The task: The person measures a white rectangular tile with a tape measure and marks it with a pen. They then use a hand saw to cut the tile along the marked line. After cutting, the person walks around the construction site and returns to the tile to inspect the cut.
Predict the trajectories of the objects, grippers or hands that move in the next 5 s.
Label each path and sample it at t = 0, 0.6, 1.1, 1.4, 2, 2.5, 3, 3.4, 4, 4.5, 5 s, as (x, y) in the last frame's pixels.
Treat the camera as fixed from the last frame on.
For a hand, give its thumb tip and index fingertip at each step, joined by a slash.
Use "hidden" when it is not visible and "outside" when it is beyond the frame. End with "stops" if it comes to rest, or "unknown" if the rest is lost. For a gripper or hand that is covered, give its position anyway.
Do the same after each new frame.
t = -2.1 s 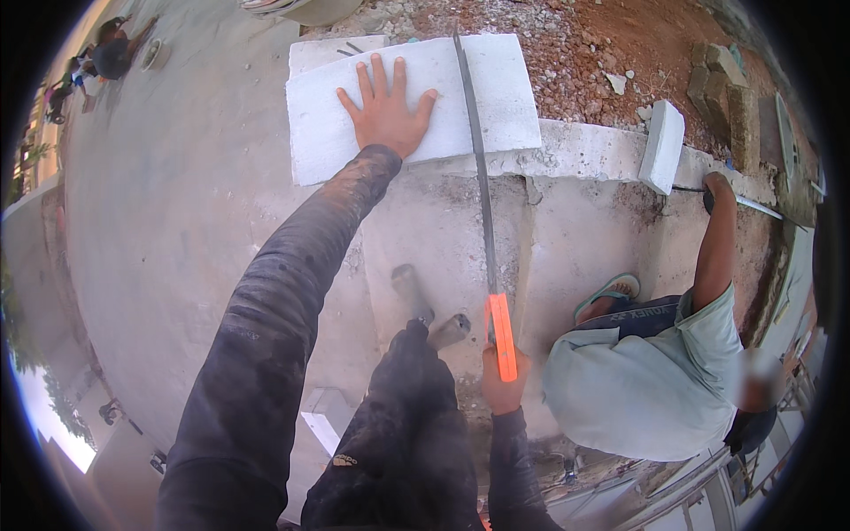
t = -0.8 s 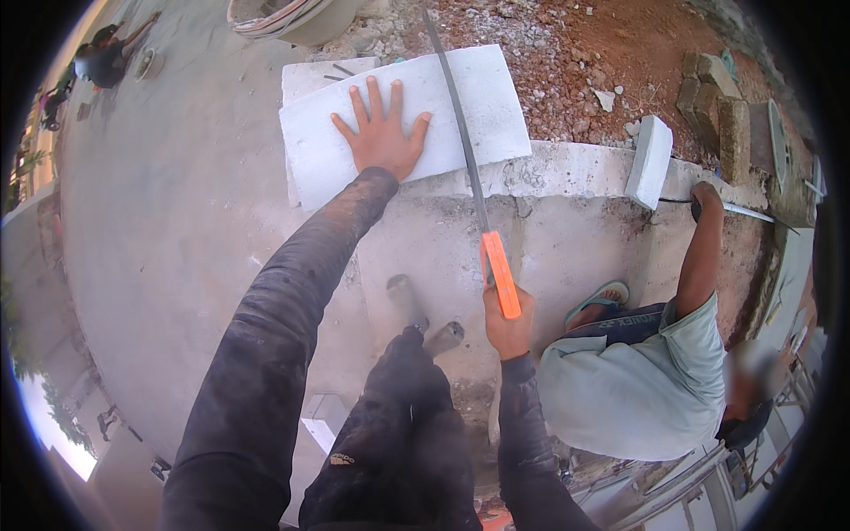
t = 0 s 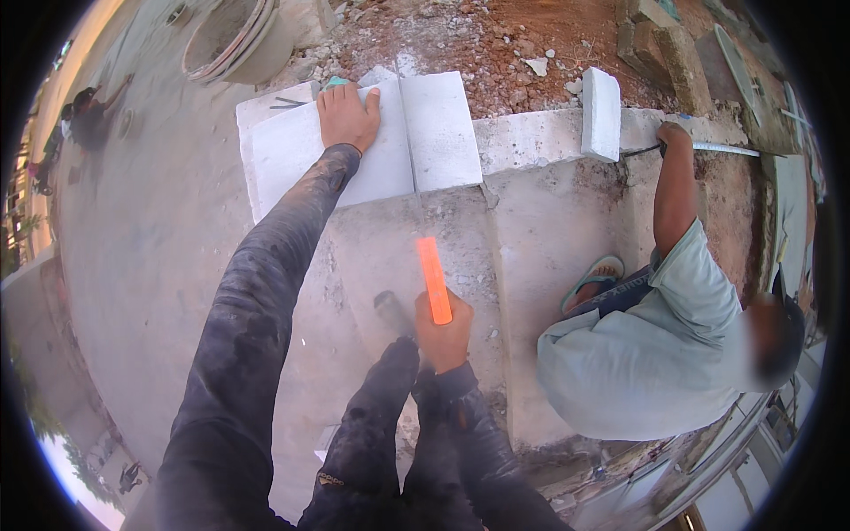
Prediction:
hand saw with orange handle: (428, 250) (431, 290) (433, 244) (438, 296) (430, 274) (443, 338) (440, 329) (442, 322) (435, 263) (437, 278) (452, 339)
left hand: (374, 93)/(352, 87) (380, 115)/(350, 87) (382, 116)/(351, 87) unknown
right hand: (423, 293)/(425, 305) (424, 324)/(424, 328) (427, 307)/(429, 317) (428, 338)/(432, 347) (428, 338)/(427, 340) (435, 359)/(434, 361) (434, 361)/(433, 363) (435, 363)/(435, 366) (430, 322)/(429, 326) (439, 337)/(437, 340) (444, 364)/(444, 367)

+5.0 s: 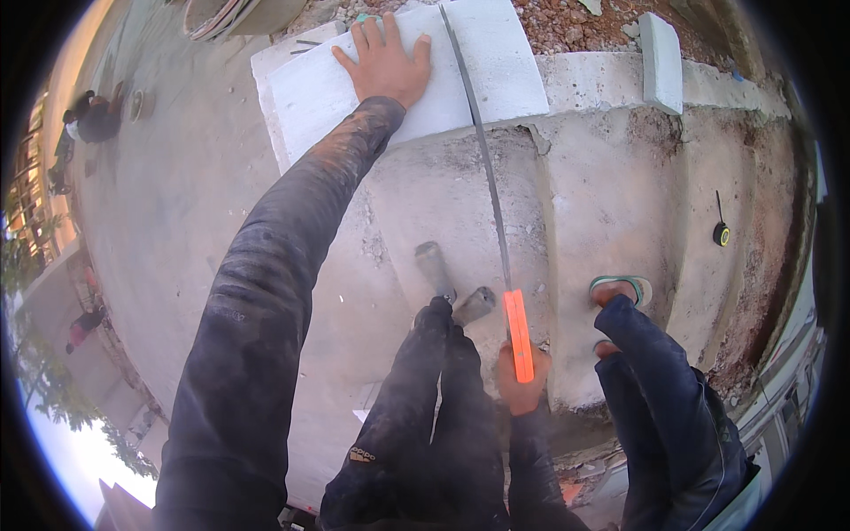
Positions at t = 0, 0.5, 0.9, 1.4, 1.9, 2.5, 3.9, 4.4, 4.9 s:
hand saw with orange handle: (514, 300) (513, 284) (515, 283) (505, 194) (497, 180) (499, 213) (503, 190) (517, 247) (524, 268)
left hand: (428, 40)/(387, 11) (430, 41)/(389, 10) (432, 41)/(390, 11) (432, 42)/(391, 13) (412, 28)/(378, 1) (412, 77)/(382, 39) (421, 81)/(395, 44) (421, 85)/(397, 47) unknown
right hand: (505, 328)/(505, 331) (503, 315)/(503, 318) (508, 315)/(507, 319) (502, 270)/(504, 278) (493, 238)/(501, 250) (492, 275)/(498, 269) (506, 259)/(510, 265) (514, 295)/(515, 294) (519, 303)/(521, 307)

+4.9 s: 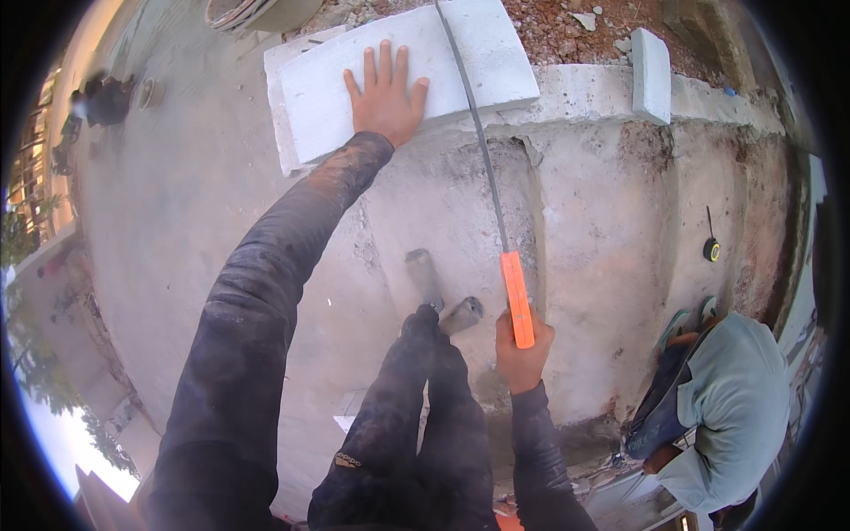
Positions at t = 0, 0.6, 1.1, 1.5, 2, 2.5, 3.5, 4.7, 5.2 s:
hand saw with orange handle: (511, 262) (505, 175) (501, 163) (505, 149) (503, 133) (469, 185) (476, 208) (479, 174) (474, 220)
white rectangular tile block: hidden hidden hidden (413, 58) (406, 58) (407, 75) stops
right hand: (505, 296)/(508, 301) (505, 247)/(508, 254) (505, 222)/(507, 223) (512, 222)/(514, 224) (509, 188)/(514, 197) (459, 236)/(462, 246) (467, 277)/(467, 281) (470, 244)/(471, 252) (471, 280)/(476, 296)

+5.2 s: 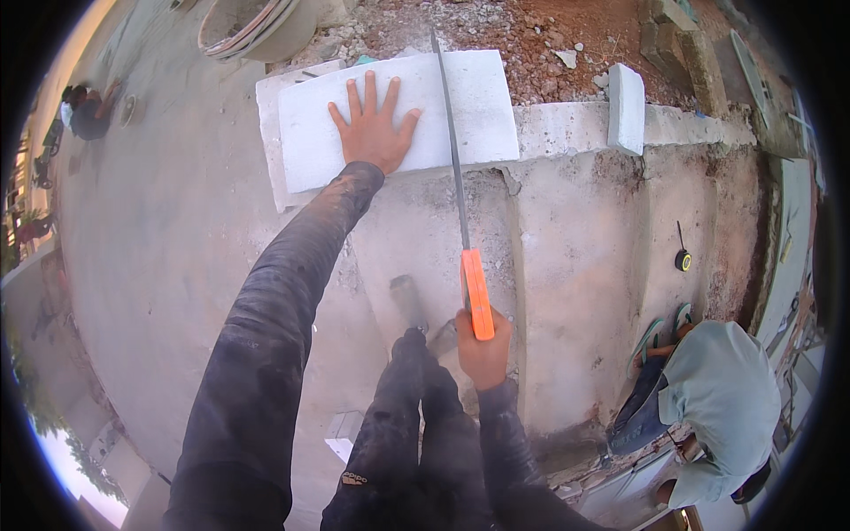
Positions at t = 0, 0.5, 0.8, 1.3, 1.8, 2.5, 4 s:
hand saw with orange handle: (471, 259) (483, 302) (470, 236) (484, 305) (479, 267) (484, 318) (475, 251)
right hand: (470, 313)/(474, 327) (470, 339)/(469, 341) (467, 301)/(471, 315) (470, 337)/(472, 345) (471, 311)/(470, 320) (471, 350)/(475, 364) (466, 315)/(465, 319)

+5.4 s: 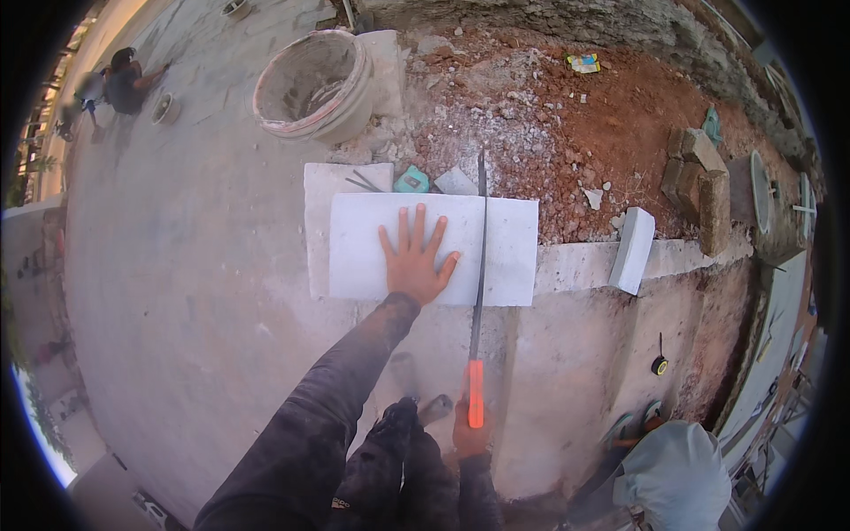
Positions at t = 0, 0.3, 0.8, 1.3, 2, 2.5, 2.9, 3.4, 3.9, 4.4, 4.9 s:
hand saw with orange handle: (475, 366) (471, 414) (468, 424) (473, 370) (464, 410) (466, 370) (456, 397) (455, 372) (462, 340) (472, 337) (469, 353)
white rectangular tile block: (433, 248) (433, 250) (439, 241) hidden hidden hidden hidden (435, 247) (438, 239) (447, 232) (437, 232)
right hand: (461, 405)/(460, 410) (457, 446)/(458, 452) (457, 451)/(458, 458) (458, 410)/(457, 411) (451, 437)/(454, 447) (451, 404)/(452, 407) (447, 421)/(447, 424) (440, 404)/(444, 396) (444, 382)/(448, 377) (455, 376)/(458, 373) (458, 394)/(460, 399)

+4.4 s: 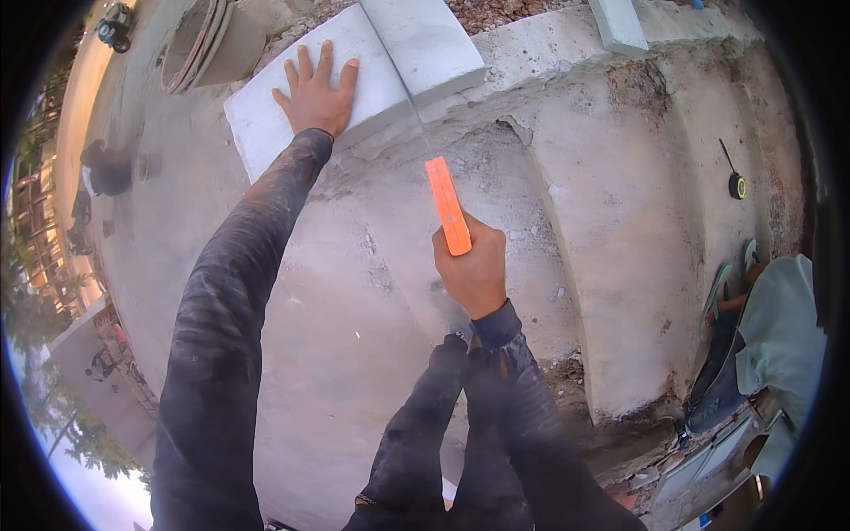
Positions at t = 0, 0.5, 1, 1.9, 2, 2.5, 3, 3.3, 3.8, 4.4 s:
hand saw with orange handle: (437, 169) (444, 193) (475, 270) (473, 261) (456, 188) (449, 188) (458, 209) (441, 156) (450, 216) (442, 164)
right hand: (440, 235)/(443, 230) (452, 260)/(460, 268) (477, 318)/(478, 324) (473, 305)/(476, 313) (460, 250)/(466, 259) (458, 244)/(463, 252) (470, 270)/(470, 271) (451, 215)/(457, 221) (453, 265)/(458, 275) (453, 224)/(452, 223)

